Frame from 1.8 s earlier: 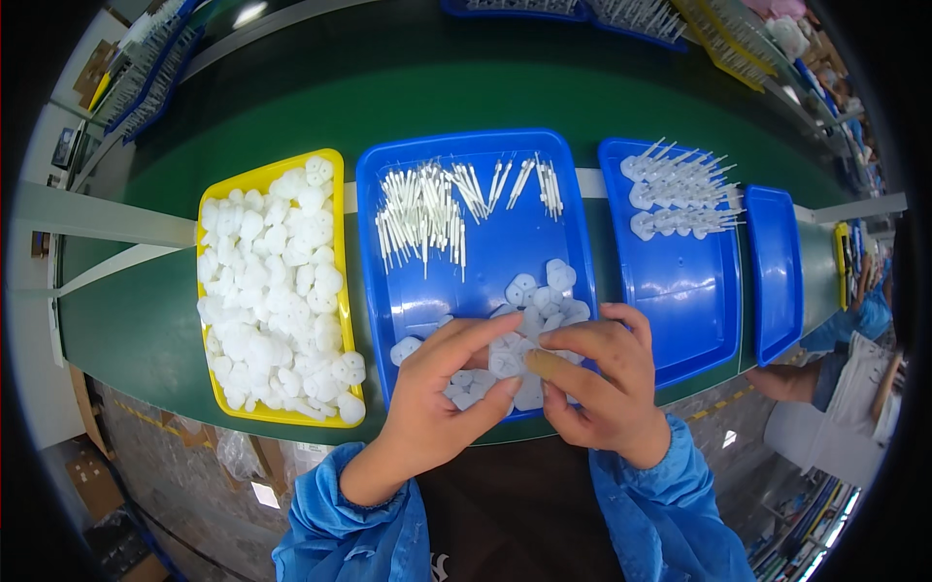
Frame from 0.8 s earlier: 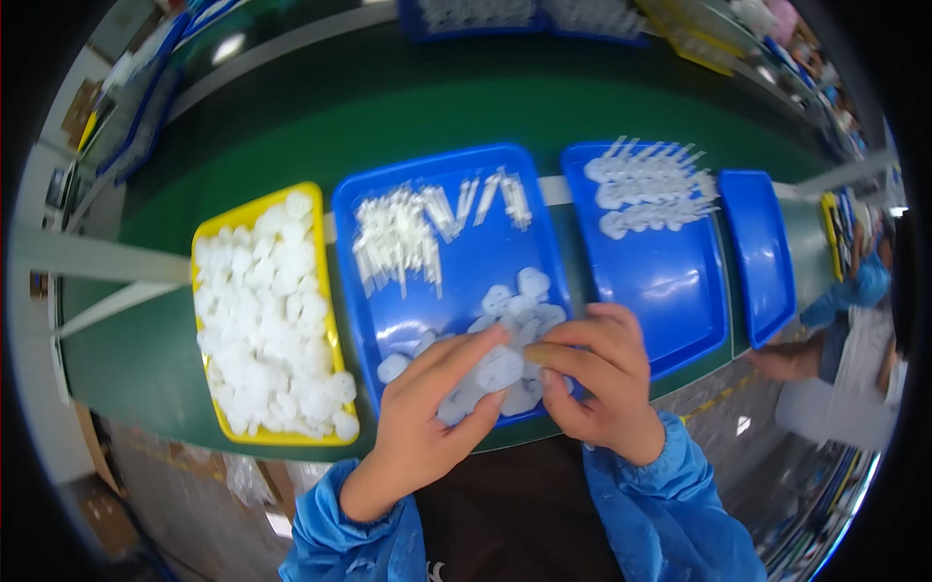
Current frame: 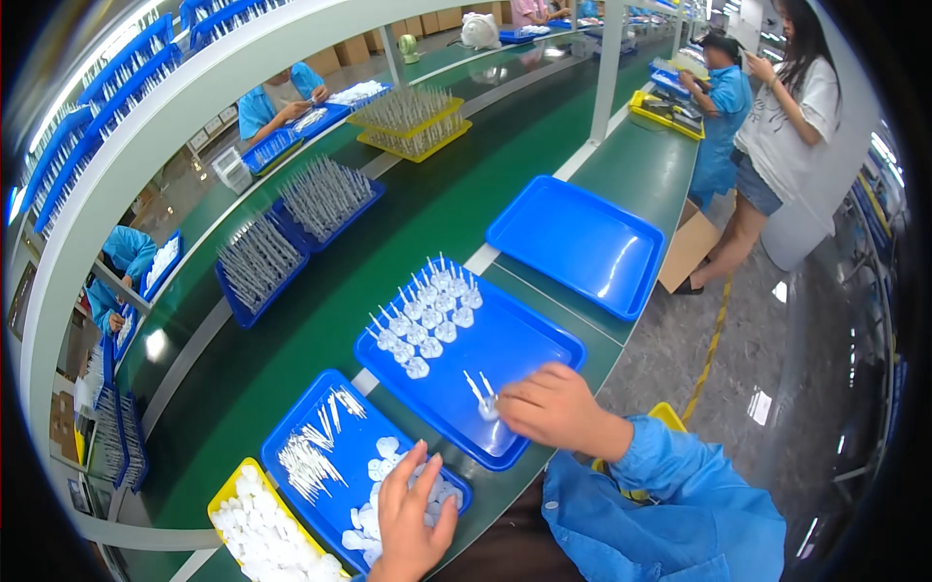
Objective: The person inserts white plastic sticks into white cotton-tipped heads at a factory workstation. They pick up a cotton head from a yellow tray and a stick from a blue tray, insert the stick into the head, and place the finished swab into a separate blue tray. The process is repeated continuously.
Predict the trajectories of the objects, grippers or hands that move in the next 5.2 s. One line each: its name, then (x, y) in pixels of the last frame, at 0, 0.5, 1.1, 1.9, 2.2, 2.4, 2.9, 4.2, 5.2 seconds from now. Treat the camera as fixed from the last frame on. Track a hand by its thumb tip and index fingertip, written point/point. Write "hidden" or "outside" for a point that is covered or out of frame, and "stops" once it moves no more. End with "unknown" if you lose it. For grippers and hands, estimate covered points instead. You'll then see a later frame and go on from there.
white plastic disc with sticks attached: (488, 406) (504, 400) (504, 367) (495, 323) (492, 309) stops
left hand: (449, 494)/(439, 458) (484, 414)/(488, 377) (486, 406)/(481, 383) outside/(158, 477) outside outside (350, 535)/(351, 517) (378, 514)/(359, 484) (385, 512)/(363, 488)
right hand: (513, 413)/(502, 405) (525, 400)/(519, 389) (519, 366)/(522, 359) (511, 332)/(506, 320) (500, 356)/(491, 345) (438, 408)/(422, 400) (361, 401)/(359, 402) (418, 502)/(400, 494) (406, 503)/(401, 492)

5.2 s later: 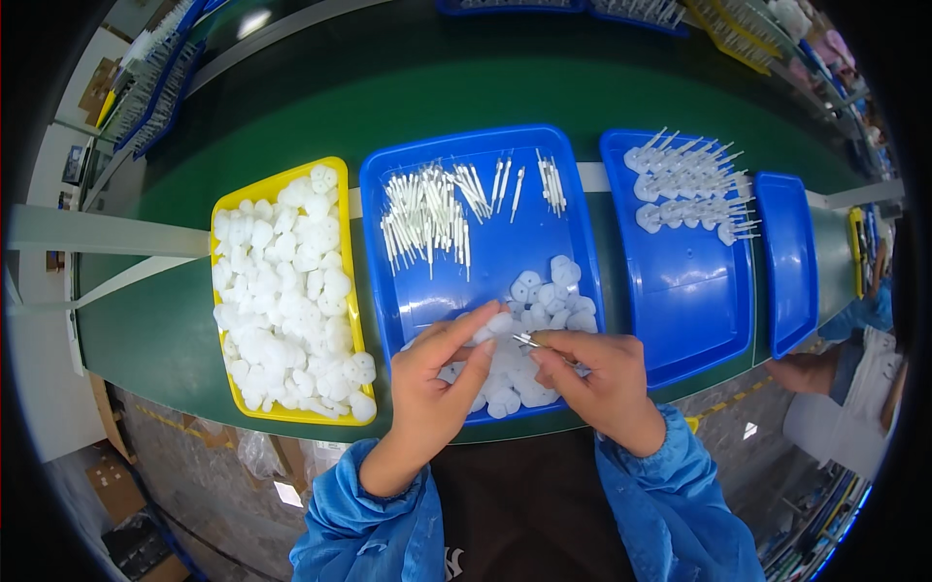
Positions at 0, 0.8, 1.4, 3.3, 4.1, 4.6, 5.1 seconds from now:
white plastic disc head: (495, 326) (493, 339) (501, 351) (492, 343) (499, 355) (483, 350) (501, 346)
white stick with metal tip: (536, 343) (512, 340) (538, 362) (517, 398) (513, 414) (505, 405) (514, 399)
white stick with metal tip: hidden hidden hidden (538, 353) (530, 375) (526, 366) (536, 367)
left hand: (488, 349)/(490, 304) (484, 355)/(497, 318) (509, 373)/(504, 325) (491, 362)/(494, 315) (499, 372)/(509, 328) (489, 355)/(487, 327) (494, 364)/(502, 324)
right hand: (531, 360)/(534, 340) (514, 350)/(523, 342) (520, 366)/(526, 347) (530, 362)/(531, 343) (537, 384)/(527, 369) (528, 372)/(528, 356) (533, 375)/(532, 356)

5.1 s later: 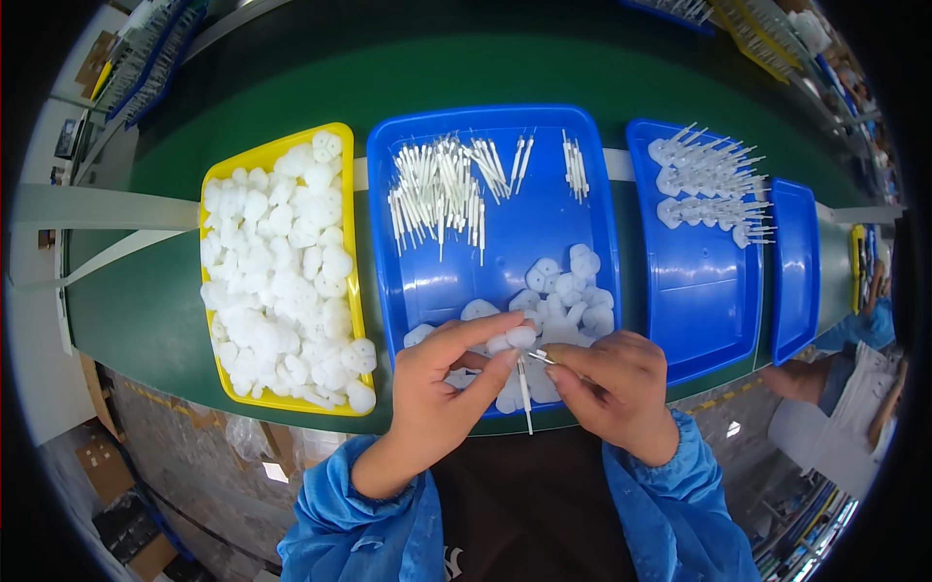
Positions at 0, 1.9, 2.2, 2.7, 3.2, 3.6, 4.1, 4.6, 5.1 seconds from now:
white plastic disc head: (514, 339) (532, 367) (534, 371) (515, 353) (463, 325) (509, 343) (505, 342) (519, 345) (515, 350)
white stick with metal tip: (526, 396) hidden hidden (510, 417) (473, 384) (498, 407) (517, 394) (531, 391) (535, 392)
white stick with metal tip: (550, 362) hidden hidden (534, 415) (497, 365) (531, 403) (532, 387) (541, 388) (540, 384)
white stick with metal tip: hidden hidden hidden hidden (560, 194) (557, 370) (558, 365) (540, 352) (527, 345)
left hand: (506, 358)/(518, 315) (522, 393)/(533, 329) (520, 395)/(546, 331) (508, 373)/(524, 338) (467, 367)/(476, 292) (502, 370)/(523, 311) (488, 366)/(508, 322) (492, 365)/(523, 323) (487, 366)/(514, 322)
right hand: (546, 371)/(548, 352) (556, 386)/(557, 359) (558, 382)/(551, 357) (567, 242)/(554, 224) (554, 209)/(546, 191) (553, 367)/(548, 352) (550, 376)/(546, 352) (529, 370)/(537, 359) (530, 359)/(537, 345)

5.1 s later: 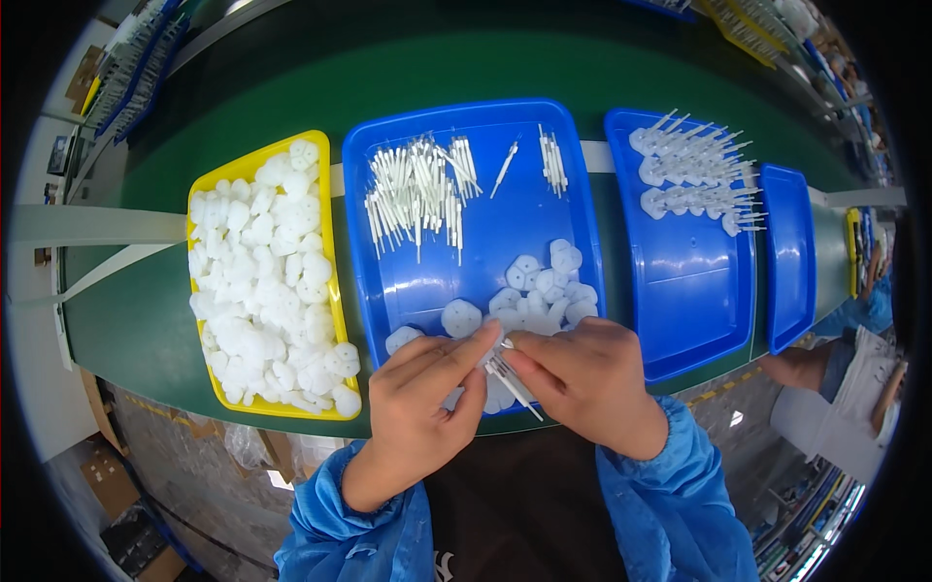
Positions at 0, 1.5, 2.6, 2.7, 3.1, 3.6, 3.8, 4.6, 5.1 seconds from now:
white plastic disc head: (491, 349) (478, 344) (670, 274) (671, 272) (718, 215) stops
white stick with metal tip: (517, 391) (493, 393) (676, 279) (673, 276) (723, 238) hidden hidden hidden hidden
white stick with metal tip: (521, 383) (511, 372) (677, 271) (676, 269) (724, 231) hidden hidden hidden hidden
white stick with metal tip: (508, 343) (499, 369) (676, 265) (675, 264) hidden hidden hidden hidden hidden
left hand: (469, 366)/(493, 321) (483, 375)/(496, 322) (478, 371)/(497, 336) (469, 371)/(486, 337) (430, 371)/(453, 340) (470, 364)/(480, 310) (474, 365)/(481, 315) (470, 357)/(474, 309) (452, 340)/(461, 317)
right hand: (512, 358)/(518, 343) (564, 274)/(546, 256) (664, 287)/(674, 278) (663, 284)/(673, 278) (705, 259)/(714, 259) (579, 241)/(579, 229) (567, 211)/(552, 182) (492, 223)/(469, 209) (508, 245)/(498, 228)

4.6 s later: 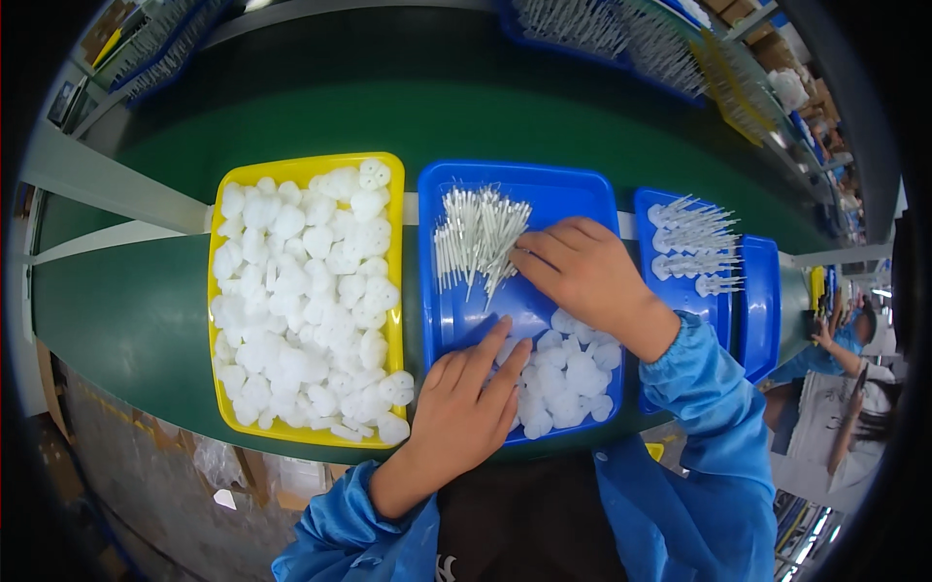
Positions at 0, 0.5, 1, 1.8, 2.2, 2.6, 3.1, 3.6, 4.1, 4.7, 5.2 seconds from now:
white plastic disc head: hidden (515, 353) (475, 328) (547, 325) (538, 308) (539, 312) (544, 324) (544, 333) (547, 324) (535, 317) (517, 301)
white stick with metal tip: hidden (563, 283) (617, 306) (586, 322) (574, 332) (578, 327) (565, 327) (560, 324) (557, 332) (553, 342) (544, 335)
left hand: (510, 389)/(524, 346) (495, 374)/(514, 352) (478, 344)/(484, 329) (552, 342)/(566, 298) (536, 328)/(549, 285) (529, 330)/(553, 293) (531, 342)/(555, 298) (532, 346)/(557, 305) (547, 348)/(552, 292) (537, 340)/(536, 286) (521, 315)/(529, 274)
right hand: (541, 273)/(523, 257) (562, 294)/(563, 279) (604, 320)/(613, 308) (569, 335)/(580, 317) (559, 338)/(569, 321) (562, 335)/(572, 318) (557, 342)/(563, 331) (558, 335)/(565, 322) (571, 343)/(563, 324) (585, 355)/(583, 337) (581, 301)/(582, 281)

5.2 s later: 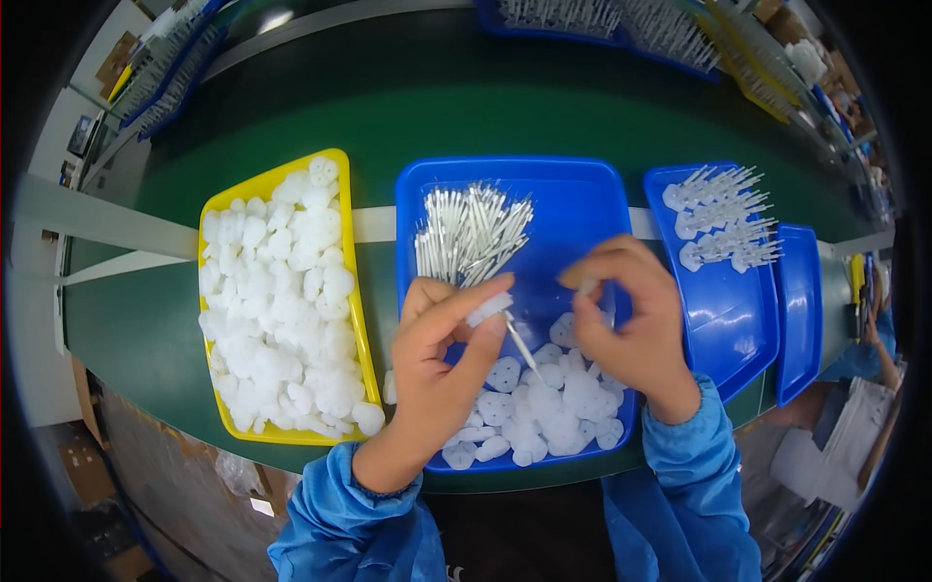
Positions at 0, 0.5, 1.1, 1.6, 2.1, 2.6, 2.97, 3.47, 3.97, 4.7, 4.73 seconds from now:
white plastic disc head: (489, 308) (505, 311) (527, 327) (529, 333) (517, 326) (536, 335) (540, 337) (543, 373) (578, 552) (427, 395) (412, 387)
white stick with metal tip: (523, 348) (529, 356) (546, 367) (551, 368) hidden hidden hidden hidden outside (418, 454) (409, 443)
white stick with metal tip: (587, 287) (557, 343) (551, 333) (549, 332) hidden hidden hidden hidden outside (444, 448) (435, 437)
left hand: (497, 324)/(501, 277) (508, 330)/(512, 284) (508, 346)/(532, 302) (514, 353)/(533, 305) (527, 356)/(513, 288) (533, 367)/(535, 293) (532, 367)/(541, 295) (541, 422)/(566, 383) (571, 557)/(592, 538) (405, 406)/(408, 375) (397, 402)/(401, 371)
right hand: (573, 305)/(569, 282) (544, 351)/(545, 327) (539, 349)/(547, 336) (538, 348)/(549, 332) (557, 347)/(555, 314) (557, 364)/(546, 320) (575, 372)/(554, 348) (594, 344)/(587, 319) (405, 389)/(405, 365) (520, 266)/(515, 264) (520, 265)/(512, 262)

